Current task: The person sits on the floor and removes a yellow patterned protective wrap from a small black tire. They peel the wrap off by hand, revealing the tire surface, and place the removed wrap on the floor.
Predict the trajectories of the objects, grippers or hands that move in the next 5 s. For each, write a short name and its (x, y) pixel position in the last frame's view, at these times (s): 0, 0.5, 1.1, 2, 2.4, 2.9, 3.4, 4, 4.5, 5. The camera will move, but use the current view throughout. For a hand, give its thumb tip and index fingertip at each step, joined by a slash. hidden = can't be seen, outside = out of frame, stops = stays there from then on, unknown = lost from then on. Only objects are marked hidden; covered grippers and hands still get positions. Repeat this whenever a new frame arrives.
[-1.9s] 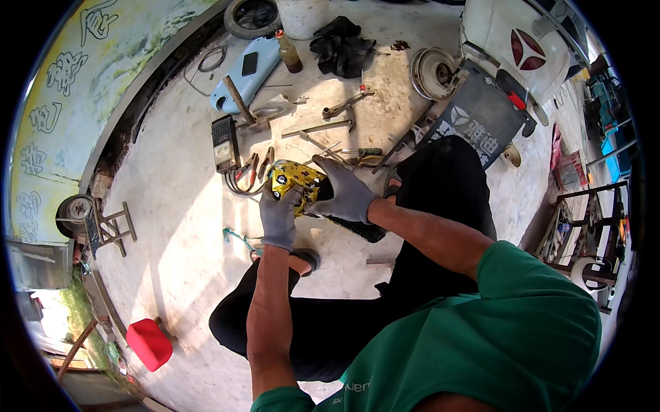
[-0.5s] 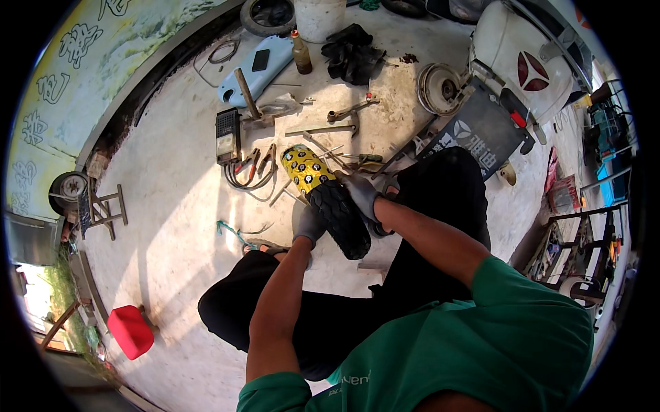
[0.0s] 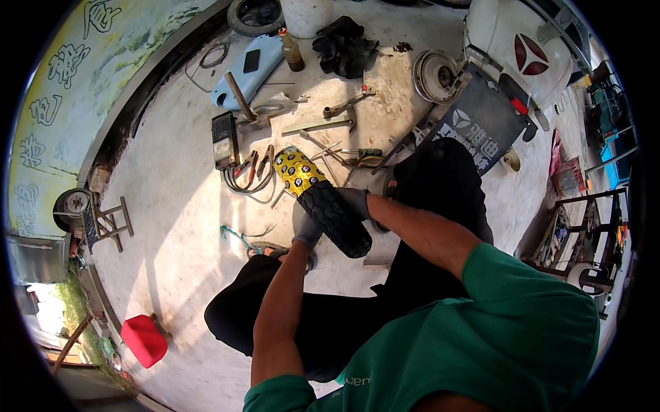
small black tire: (330, 209) (320, 214) (341, 219) (346, 223) (346, 230) (359, 222) (352, 229) (346, 219) (348, 223) (351, 230)
yellow patterned tire wrap: (298, 171) (301, 168) (293, 176) (310, 188) (309, 198) (319, 186) (294, 182) (311, 180) (311, 182) (325, 171)
left hand: (327, 210)/(324, 195) (258, 182)/(263, 175) (301, 184)/(287, 162) (321, 205)/(324, 201) (321, 222)/(322, 210) (311, 181)/(291, 157) (283, 179)/(276, 171) (324, 203)/(319, 198) (325, 214)/(324, 203) (291, 189)/(289, 186)
right hand: (324, 199)/(318, 204) (314, 158)/(317, 148) (311, 163)/(299, 153) (326, 184)/(315, 198) (330, 181)/(333, 178) (315, 151)/(311, 156) (313, 202)/(326, 168) (334, 172)/(336, 182) (332, 179)/(335, 187) (331, 151)/(329, 154)

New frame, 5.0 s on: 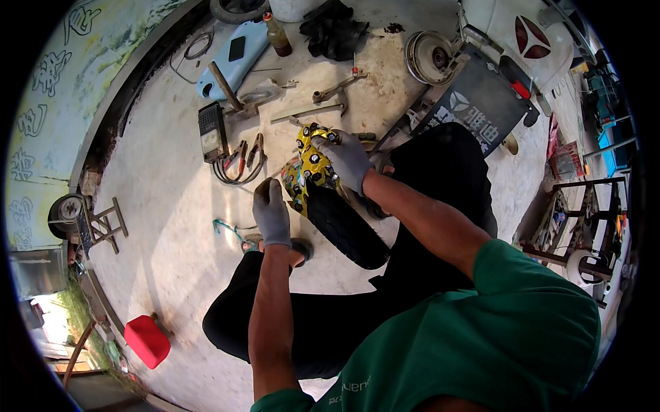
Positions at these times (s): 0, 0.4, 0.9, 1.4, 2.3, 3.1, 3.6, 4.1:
small black tire: (342, 225) (356, 231) (382, 234) (382, 234) (366, 223) (365, 237) (374, 244) (358, 236)
yellow patterned tire wrap: (311, 163) (290, 187) (353, 209) (343, 214) (323, 215) (329, 230) (333, 242) (324, 256)
yellow patterned wrap strip: hidden hidden (292, 172) (290, 187) (167, 311) stops
left hand: (277, 184)/(275, 181) (334, 199)/(317, 182) (277, 180)/(287, 165) (284, 183)/(278, 169) (226, 211)/(218, 208) (311, 212)/(293, 209) (312, 211)/(306, 210) (302, 198)/(299, 204)
right hand: (316, 141)/(314, 144) (293, 158)/(279, 159) (298, 158)/(301, 160) (314, 146)/(307, 142) (325, 171)/(328, 175) (329, 204)/(336, 203) (297, 232)/(290, 233) (315, 283)/(304, 285)

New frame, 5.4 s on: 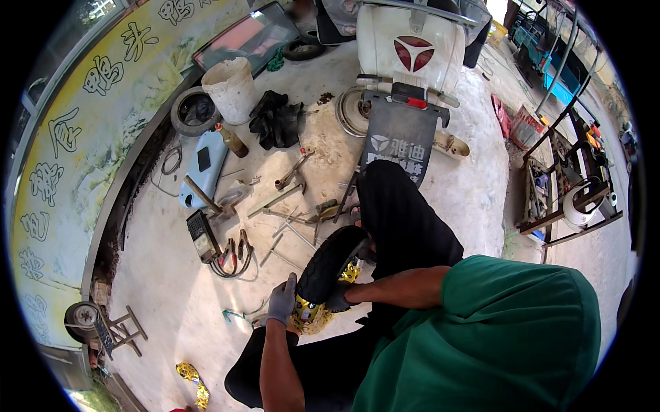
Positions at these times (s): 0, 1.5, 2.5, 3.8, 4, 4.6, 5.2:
small black tire: (330, 264) (300, 269) (275, 281) (282, 280) (283, 287) (298, 272) (301, 278)
yellow patterned tire wrap: (315, 307) (289, 298) (281, 295) (305, 313) (315, 315) (314, 298) (321, 297)
left hand: (286, 284)/(292, 296) (243, 289)/(249, 288) (330, 290)/(325, 292) (272, 279)/(252, 284) (279, 280)/(258, 288) (291, 297)/(290, 284) (303, 298)/(304, 291)
right hand: (318, 310)/(313, 305) (284, 276)/(274, 286) (297, 283)/(288, 290) (295, 276)/(301, 274) (294, 298)/(293, 307) (294, 264)/(288, 280) (297, 270)/(294, 284)

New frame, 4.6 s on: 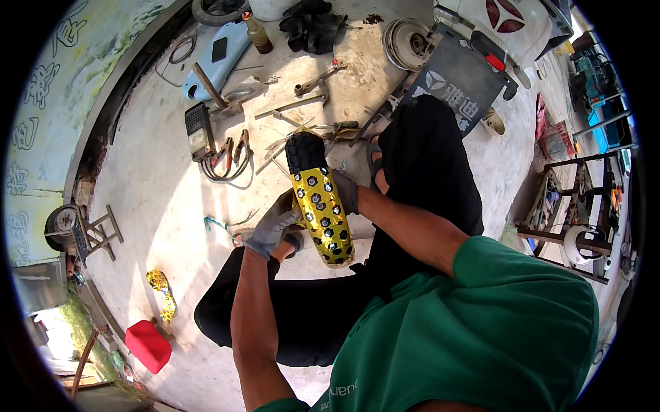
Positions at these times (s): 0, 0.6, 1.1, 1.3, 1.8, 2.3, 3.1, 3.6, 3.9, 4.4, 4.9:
yellow patterned tire wrap: (324, 216) (330, 217) (318, 211) (309, 194) (320, 211) (324, 205) (325, 206) (305, 184) (317, 172) (332, 199) (338, 220)
left hand: (300, 209)/(301, 192) (311, 213)/(313, 204) (273, 196)/(273, 196) (264, 184)/(260, 178) (312, 193)/(308, 174) (277, 177)/(268, 156) (277, 180)/(272, 183) (206, 149)/(209, 138) (336, 186)/(337, 175) (324, 184)/(318, 157) (302, 174)/(292, 168)
right hand: (313, 170)/(300, 186) (313, 178)/(304, 192) (315, 154)/(298, 171) (316, 153)/(298, 167) (312, 170)/(306, 159) (327, 165)/(323, 156) (334, 150)/(326, 152) (340, 145)/(333, 146) (336, 137)/(322, 141) (334, 149)/(331, 144) (320, 190)/(313, 194)

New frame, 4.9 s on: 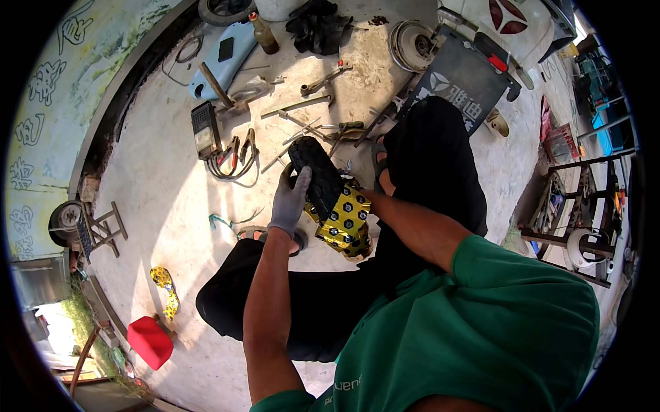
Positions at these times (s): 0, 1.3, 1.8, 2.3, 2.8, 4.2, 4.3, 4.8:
small black tire: (322, 183) (309, 179) (323, 168) (314, 180) (320, 195) (329, 184) stops
yellow patterned tire wrap: (343, 218) (330, 213) (307, 191) (333, 173) (313, 171) (344, 231) (349, 230) (353, 232)
left hand: (308, 171)/(299, 165) (293, 206)/(294, 199) (268, 185)/(272, 174) (305, 180)/(298, 169) (308, 182)/(304, 169) (311, 194)/(305, 177) (314, 196)/(309, 177) (328, 197)/(325, 184)
right hand: (326, 188)/(319, 192) (322, 162)/(310, 172) (321, 157)/(327, 152) (345, 153)/(333, 151) (316, 202)/(305, 167) (328, 175)/(315, 192) (330, 180)/(316, 191) (329, 181)/(316, 188)

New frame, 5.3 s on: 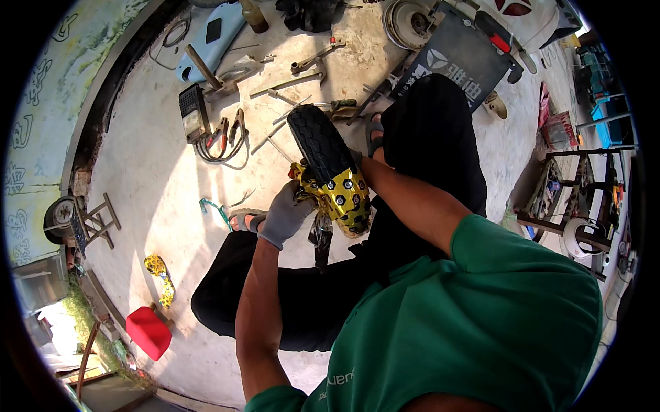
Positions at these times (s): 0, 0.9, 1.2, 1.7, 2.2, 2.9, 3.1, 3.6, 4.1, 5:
small black tire: (325, 154) (276, 166) (262, 180) (277, 199) (280, 189) (280, 190) (280, 184) (285, 164) (309, 150) (321, 158)
yellow patterned tire wrap: (335, 201) (321, 197) (314, 203) (319, 197) (329, 150) (330, 186) (331, 187) (326, 167) (329, 198) (343, 204)
left hand: (314, 201)/(304, 184) (305, 159)/(309, 155) (292, 137)/(298, 133) (294, 137)/(294, 136) (313, 163)/(284, 131) (298, 155)/(298, 146) (294, 154)/(294, 142) (266, 160)/(247, 156) (303, 156)/(279, 138) (312, 180)/(305, 171)
right hand: (317, 155)/(304, 160) (312, 123)/(294, 133) (292, 178)/(285, 130) (305, 148)/(297, 144) (314, 126)/(293, 120) (315, 176)/(312, 171) (300, 163)/(299, 157) (320, 121)/(316, 128) (318, 158)/(313, 171) (320, 155)/(311, 166)

